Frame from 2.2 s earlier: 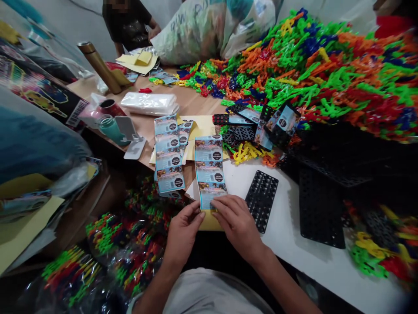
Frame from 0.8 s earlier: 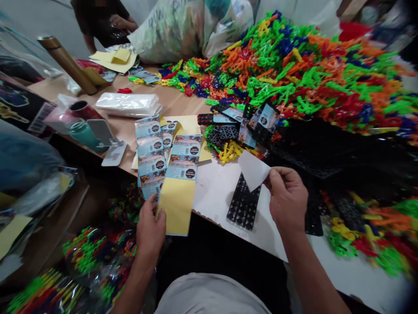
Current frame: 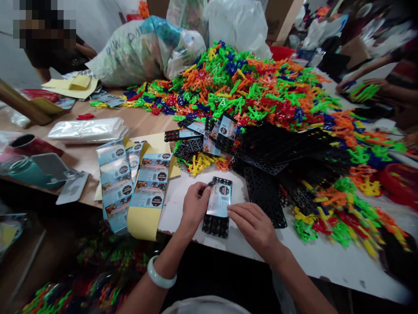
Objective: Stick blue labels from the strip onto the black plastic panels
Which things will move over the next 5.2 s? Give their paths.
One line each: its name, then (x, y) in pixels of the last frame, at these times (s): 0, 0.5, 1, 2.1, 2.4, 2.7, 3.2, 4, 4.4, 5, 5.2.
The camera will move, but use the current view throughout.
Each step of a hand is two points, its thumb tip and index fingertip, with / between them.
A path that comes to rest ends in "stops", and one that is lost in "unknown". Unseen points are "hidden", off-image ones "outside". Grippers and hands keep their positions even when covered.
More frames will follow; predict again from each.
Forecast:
label strip with yellow backing: (150, 194) (150, 194) (150, 194) (150, 194) (150, 194) (150, 194) (150, 194) (150, 194) (150, 196) (169, 206) (172, 215)
black perforated plastic panel: (218, 209) (218, 209) (218, 209) (218, 209) (218, 209) (218, 209) (217, 213) (220, 133) stops
black perforated plastic panel: (266, 199) (266, 199) (266, 199) (266, 199) (266, 199) (266, 199) (266, 199) (266, 199) (246, 205) (207, 204) (207, 204)
blue printed label: (219, 197) (225, 192) (225, 192) (222, 192) (221, 188) (221, 188) (216, 193) (227, 122) stops
blue printed label: (148, 197) (148, 197) (148, 197) (148, 197) (148, 197) (148, 197) (148, 197) (148, 197) (148, 200) (168, 208) (170, 207)
blue printed label: (153, 177) (153, 177) (153, 177) (153, 177) (153, 177) (153, 177) (153, 177) (153, 177) (154, 178) (164, 187) (165, 186)
blue printed label: (157, 160) (157, 160) (157, 160) (157, 160) (157, 160) (157, 160) (157, 160) (157, 160) (158, 162) (160, 170) (161, 170)
left hand: (211, 188)/(211, 192) (215, 183)/(214, 183) (215, 183)/(214, 183) (213, 188)/(210, 175) (222, 196)/(211, 178) (223, 197)/(208, 178) (217, 200)/(200, 185) (147, 192)/(130, 189) (142, 212)/(125, 209) (161, 224)/(157, 223) (164, 229)/(161, 225)
right hand: (236, 222)/(227, 215) (236, 209)/(229, 203) (235, 207)/(228, 203) (232, 211)/(223, 205) (233, 215)/(224, 204) (231, 222)/(225, 205) (223, 219)/(225, 208) (245, 205)/(264, 189) (243, 216)/(259, 198) (181, 225)/(174, 211) (183, 223)/(178, 209)

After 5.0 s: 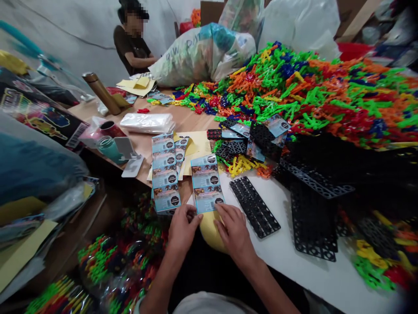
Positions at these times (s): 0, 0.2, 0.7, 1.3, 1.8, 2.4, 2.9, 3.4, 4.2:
label strip with yellow backing: (208, 199) (212, 208) (212, 205) (214, 204) (197, 197) (197, 192) stops
blue printed label: (208, 201) (211, 200) (210, 196) (218, 203) (257, 171) (255, 197) (247, 200) (247, 199) (249, 195)
left hand: (201, 213)/(197, 211) (206, 218)/(201, 214) (209, 215)/(205, 211) (206, 216)/(204, 213) (180, 207)/(173, 198) (258, 243)/(260, 227) (237, 236)/(242, 232) (242, 224)/(247, 222) (253, 211)/(255, 196)
right hand: (220, 220)/(215, 204) (221, 219)/(218, 203) (209, 212)/(205, 208) (218, 201)/(214, 203) (276, 180)/(275, 176) (278, 207)/(271, 205) (268, 210)/(261, 207) (264, 206)/(258, 205) (258, 211)/(256, 213)

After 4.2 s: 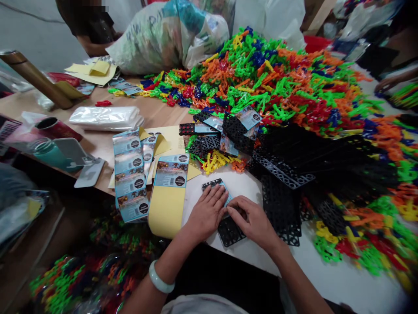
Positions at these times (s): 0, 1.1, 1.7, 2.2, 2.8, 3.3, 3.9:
label strip with yellow backing: (168, 194) (168, 194) (176, 200) (194, 216) (196, 238) (194, 229) (173, 213)
black perforated plastic panel: (224, 214) (224, 212) (233, 122) stops
black perforated plastic panel: (282, 210) (282, 210) (272, 209) (243, 209) (233, 218) stops
blue printed label: (222, 194) (224, 198) (237, 117) stops
blue printed label: (170, 178) (170, 178) (175, 179) (187, 188) (191, 201) (213, 201) (232, 198)
blue printed label: (173, 162) (173, 162) (175, 163) (182, 171) (186, 183) (190, 179) (166, 180)
left hand: (226, 210)/(228, 193) (227, 224)/(222, 193) (167, 190)/(153, 182) (182, 202)/(184, 195) (186, 223)/(175, 193) (180, 219)/(173, 197) (169, 201)/(157, 184)
right hand: (229, 211)/(228, 212) (232, 206)/(237, 215) (260, 193)/(260, 181) (244, 224)/(244, 208) (192, 224)/(188, 222) (215, 190)/(214, 190) (253, 204)/(248, 205)

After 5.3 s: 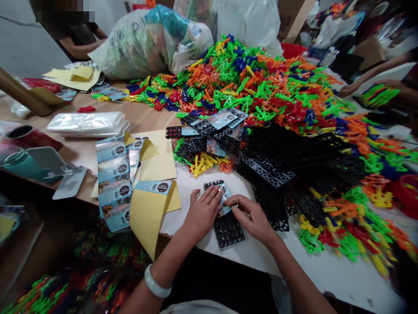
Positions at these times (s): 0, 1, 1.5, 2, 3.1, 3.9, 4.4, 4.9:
label strip with yellow backing: (150, 214) (150, 214) (150, 214) (150, 214) (172, 222) (186, 234) (189, 230) (173, 205)
black perforated plastic panel: (224, 215) (224, 215) (211, 224) (208, 204) (220, 119) stops
black perforated plastic panel: hidden hidden hidden hidden (237, 199) (218, 222) stops
blue printed label: (221, 200) (215, 202) (210, 206) (208, 186) (231, 114) stops
blue printed label: (155, 187) (155, 187) (155, 187) (155, 187) (175, 191) (185, 202) (189, 201) (230, 173)
left hand: (220, 206)/(224, 192) (223, 227)/(218, 201) (213, 220)/(198, 199) (186, 207)/(177, 186) (161, 203)/(166, 198) (181, 221)/(190, 210) (182, 218)/(191, 208) (161, 187)/(163, 180)
right hand: (233, 208)/(227, 206) (230, 219)/(229, 199) (222, 218)/(219, 208) (217, 189)/(211, 186) (259, 177)/(252, 164) (190, 210)/(183, 211) (194, 204)/(189, 206) (251, 176)/(252, 174)

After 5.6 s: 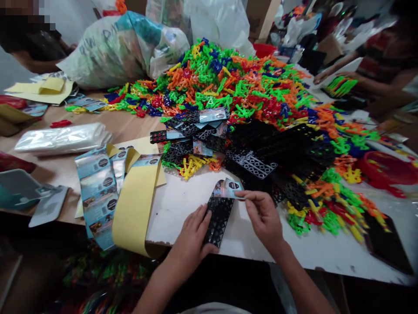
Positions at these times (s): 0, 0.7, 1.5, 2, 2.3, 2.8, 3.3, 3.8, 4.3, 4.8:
black perforated plastic panel: (218, 218) (222, 219) (222, 219) (222, 219) (222, 219) (222, 219) (222, 219) (225, 223) (221, 229) (203, 175)
blue printed label: (228, 189) (228, 199) (230, 199) (229, 201) (230, 204) (228, 204) (228, 204) (228, 216) (227, 223) (202, 160)
left hand: (215, 244)/(215, 213) (216, 211)/(222, 201) (223, 208)/(227, 200) (222, 200)/(226, 196) (222, 202)/(227, 198) (222, 212)/(224, 195) (220, 210)/(217, 192) (217, 222)/(207, 197) (214, 230)/(218, 221) (159, 207)/(155, 194)
right hand: (246, 203)/(245, 198) (238, 216)/(235, 211) (238, 216)/(235, 211) (237, 216)/(232, 213) (240, 231)/(229, 218) (228, 218)/(228, 198) (217, 253)/(223, 224) (241, 220)/(250, 201) (227, 196)/(224, 197) (199, 173)/(196, 160)

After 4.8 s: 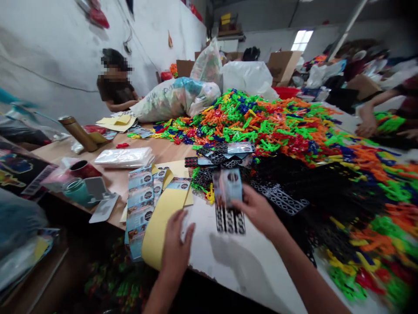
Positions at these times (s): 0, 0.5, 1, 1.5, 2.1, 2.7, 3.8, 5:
label strip with yellow backing: (163, 220) (174, 225) (185, 247) (205, 264) (209, 269) (180, 239) (180, 234) (180, 234)
black perforated plastic panel: (229, 201) (229, 154) stops
black perforated plastic panel: hidden hidden (245, 228) (239, 243) stops
blue printed label: (230, 188) (243, 151) stops
blue printed label: (179, 184) (180, 185) (188, 203) (204, 218) (205, 218) (252, 204) (243, 225) (243, 226)
left hand: (189, 225)/(186, 212) (170, 212)/(158, 202) (184, 219)/(185, 214) (203, 236)/(207, 225) (203, 243)/(210, 234) (169, 223)/(172, 215) (233, 213)/(233, 214) (233, 216)/(233, 216)
right hand: (228, 199)/(225, 187) (269, 176)/(269, 165) (256, 202)/(255, 185) (209, 226)/(202, 223) (214, 232)/(206, 231) (267, 203)/(264, 201) (262, 249)/(252, 237) (261, 244)/(253, 237)

